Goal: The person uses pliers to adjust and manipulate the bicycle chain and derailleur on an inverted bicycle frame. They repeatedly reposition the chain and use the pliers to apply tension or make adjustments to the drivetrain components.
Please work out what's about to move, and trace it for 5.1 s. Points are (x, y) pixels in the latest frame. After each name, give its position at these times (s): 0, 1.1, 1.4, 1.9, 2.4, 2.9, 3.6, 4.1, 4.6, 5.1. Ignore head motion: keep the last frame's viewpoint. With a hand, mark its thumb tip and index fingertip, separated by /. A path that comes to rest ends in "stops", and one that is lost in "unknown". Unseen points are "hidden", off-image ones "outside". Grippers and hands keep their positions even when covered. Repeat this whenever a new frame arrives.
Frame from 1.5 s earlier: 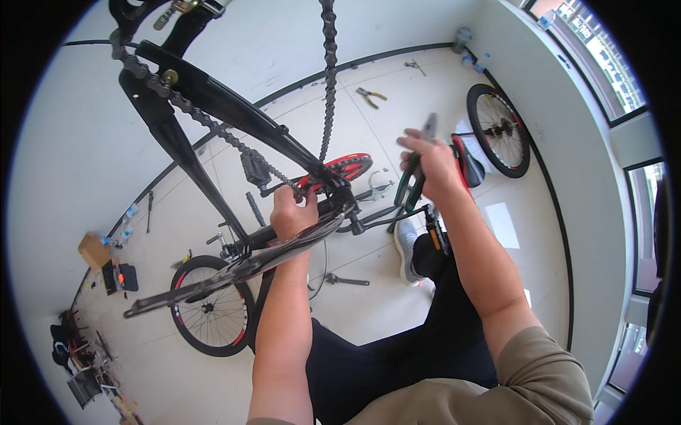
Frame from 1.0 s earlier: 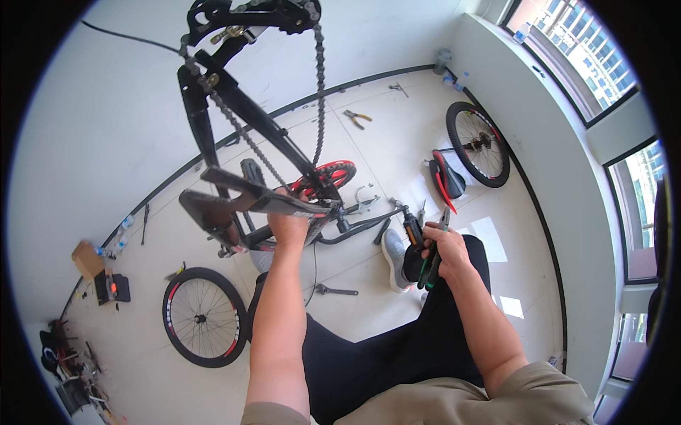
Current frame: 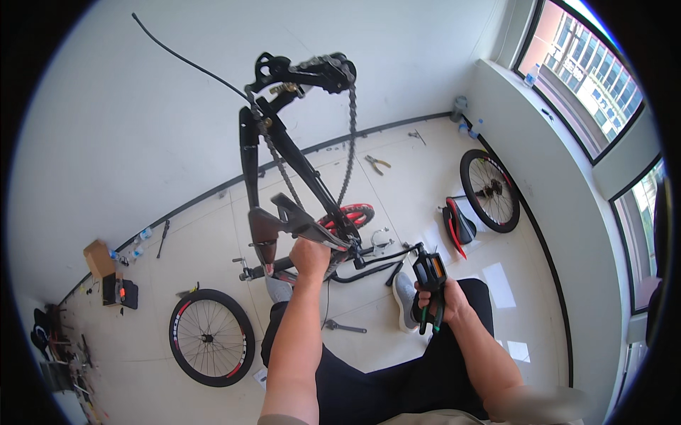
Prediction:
black and red bicycle frame with chain and pedals: (332, 232) (333, 236) (333, 240) (338, 235) (337, 237) (338, 241) (338, 242) (346, 238) (347, 235) (341, 240)
green-handled pliers: (434, 300) (424, 306) (422, 306) (410, 310) (382, 320) (356, 317) (339, 322) (357, 320) (343, 325) (335, 320)
left hand: (325, 233)/(316, 233) (333, 236)/(321, 236) (329, 236)/(319, 238) (329, 235)/(317, 237) (327, 234)/(316, 235) (323, 241)/(312, 235) (320, 244)/(309, 233) (311, 239)/(312, 231) (310, 236)/(302, 228) (310, 299)/(311, 289)
right hand: (434, 272)/(421, 277) (428, 272)/(411, 276) (419, 277)/(403, 280) (411, 273)/(386, 281) (369, 292)/(350, 294) (332, 312)/(333, 312) (322, 335)/(336, 309) (331, 324)/(335, 310) (319, 323)/(325, 318) (316, 315)/(322, 315)

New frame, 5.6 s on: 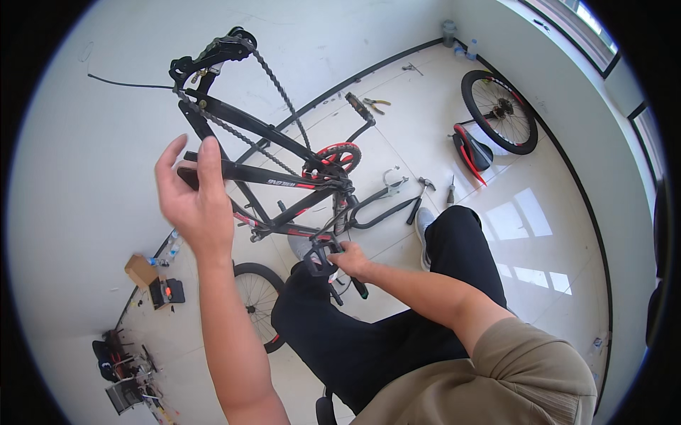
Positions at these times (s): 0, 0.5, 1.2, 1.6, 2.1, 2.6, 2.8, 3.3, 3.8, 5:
green-handled pliers: (352, 271) (368, 260) (404, 239) (424, 222) (441, 202) (445, 201) (443, 201) (416, 212) (373, 237) (342, 267)
left hand: (212, 141)/(193, 138) (213, 128)/(214, 156) (215, 132)/(221, 156) (212, 132)/(218, 159) (210, 133)/(217, 161) (201, 134)/(210, 164) (198, 135)/(210, 162) (196, 136)/(205, 162) (199, 136)/(208, 160) (209, 132)/(215, 159)
right hand: (328, 256)/(333, 256) (348, 251)/(351, 250) (388, 227)/(392, 231) (405, 213)/(411, 216) (421, 199)/(427, 199) (424, 184)/(425, 190) (422, 183)/(425, 191) (401, 187)/(393, 192) (347, 221)/(351, 219) (317, 259)/(320, 254)

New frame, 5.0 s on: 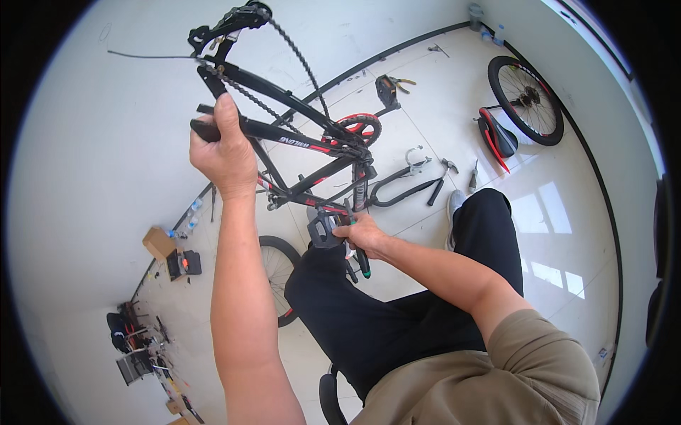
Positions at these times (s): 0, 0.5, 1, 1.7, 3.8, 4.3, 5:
black and red bicycle frame with chain and pedals: (345, 149) (342, 151) (343, 149) (346, 151) (333, 147) (329, 151) (329, 152)
green-handled pliers: (358, 242) (376, 239) (408, 223) (443, 196) (306, 37) (314, 27) (441, 133)
left hand: (225, 98)/(232, 124) (229, 97)/(231, 121) (224, 98)/(232, 126) (230, 97)/(235, 124) (245, 103)/(241, 129) stops
right hand: (333, 232)/(337, 227) (356, 230)/(360, 226) (392, 216)/(395, 213) (429, 191)/(437, 190) (276, 34)/(291, 35) (280, 26)/(289, 23) (414, 113)/(421, 123)

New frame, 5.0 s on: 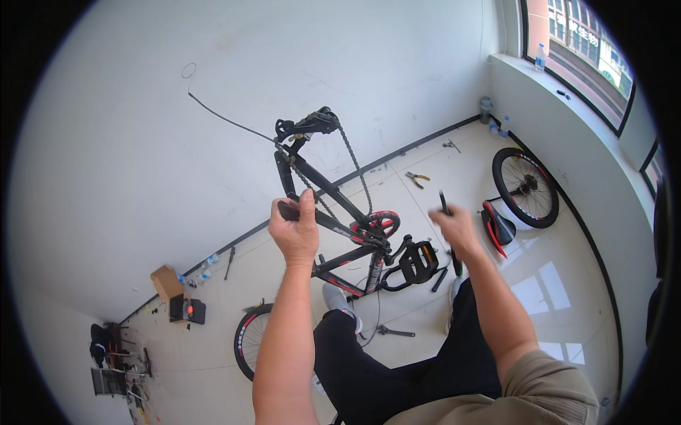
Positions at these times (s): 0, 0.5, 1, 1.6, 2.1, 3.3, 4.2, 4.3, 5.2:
green-handled pliers: (450, 228) (420, 291) (408, 295) (369, 149) (371, 138) (455, 261) (414, 297) (424, 292) (448, 290)
right hand: (431, 213)/(435, 220) (398, 274)/(402, 276) (385, 276)/(387, 280) (344, 137)/(351, 136) (346, 131)/(350, 128) (435, 263)/(451, 268) (396, 273)/(397, 280) (409, 268)/(408, 274) (452, 258)/(447, 264)

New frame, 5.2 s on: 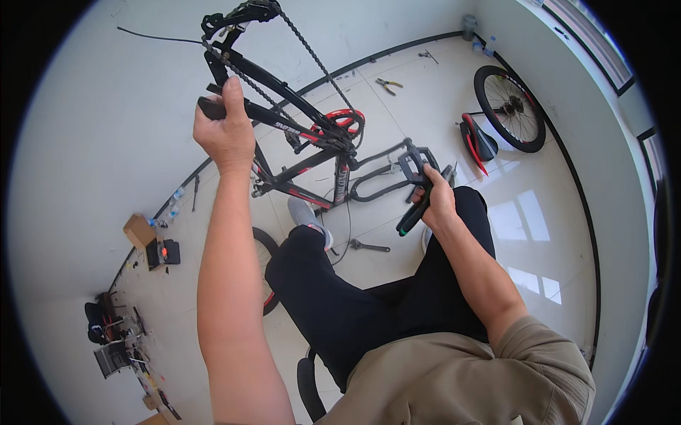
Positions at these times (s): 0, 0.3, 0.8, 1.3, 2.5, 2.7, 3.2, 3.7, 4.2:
black and red bicycle frame with chain and pedals: (332, 142) (330, 141) (327, 140) (315, 148) (338, 146) stops
green-handled pliers: (424, 202) (384, 219) (388, 219) (426, 208) (450, 213) (432, 202) (459, 183) (440, 199) (422, 206)
left hand: (236, 79)/(233, 105) (233, 83)/(231, 110) (247, 85)/(239, 112) (262, 87)/(245, 108) (264, 110)/(252, 122) stops
right hand: (427, 166)/(422, 172) (372, 177)/(369, 194) (377, 179)/(377, 193) (427, 175)/(424, 186) (444, 223)/(442, 202) (422, 217)/(422, 193) (448, 201)/(452, 177) (435, 219)/(435, 187) (427, 228)/(414, 197)

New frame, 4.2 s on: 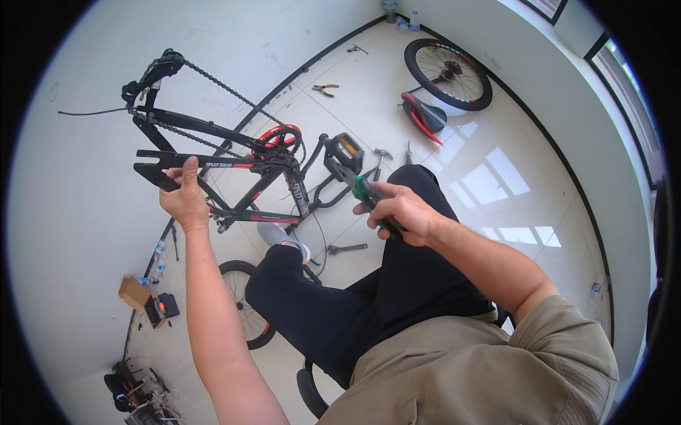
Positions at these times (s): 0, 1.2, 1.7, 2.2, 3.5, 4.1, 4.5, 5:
green-handled pliers: (367, 195) (379, 171) (363, 182) (387, 160) (357, 203) (371, 188) (391, 162) (395, 169)
right hand: (376, 216)/(359, 189) (384, 205)/(378, 168) (380, 211)/(367, 174) (388, 189)/(389, 157) (376, 226)/(362, 201) (381, 208)/(377, 187) (393, 186)/(394, 161) (391, 173)/(389, 174)

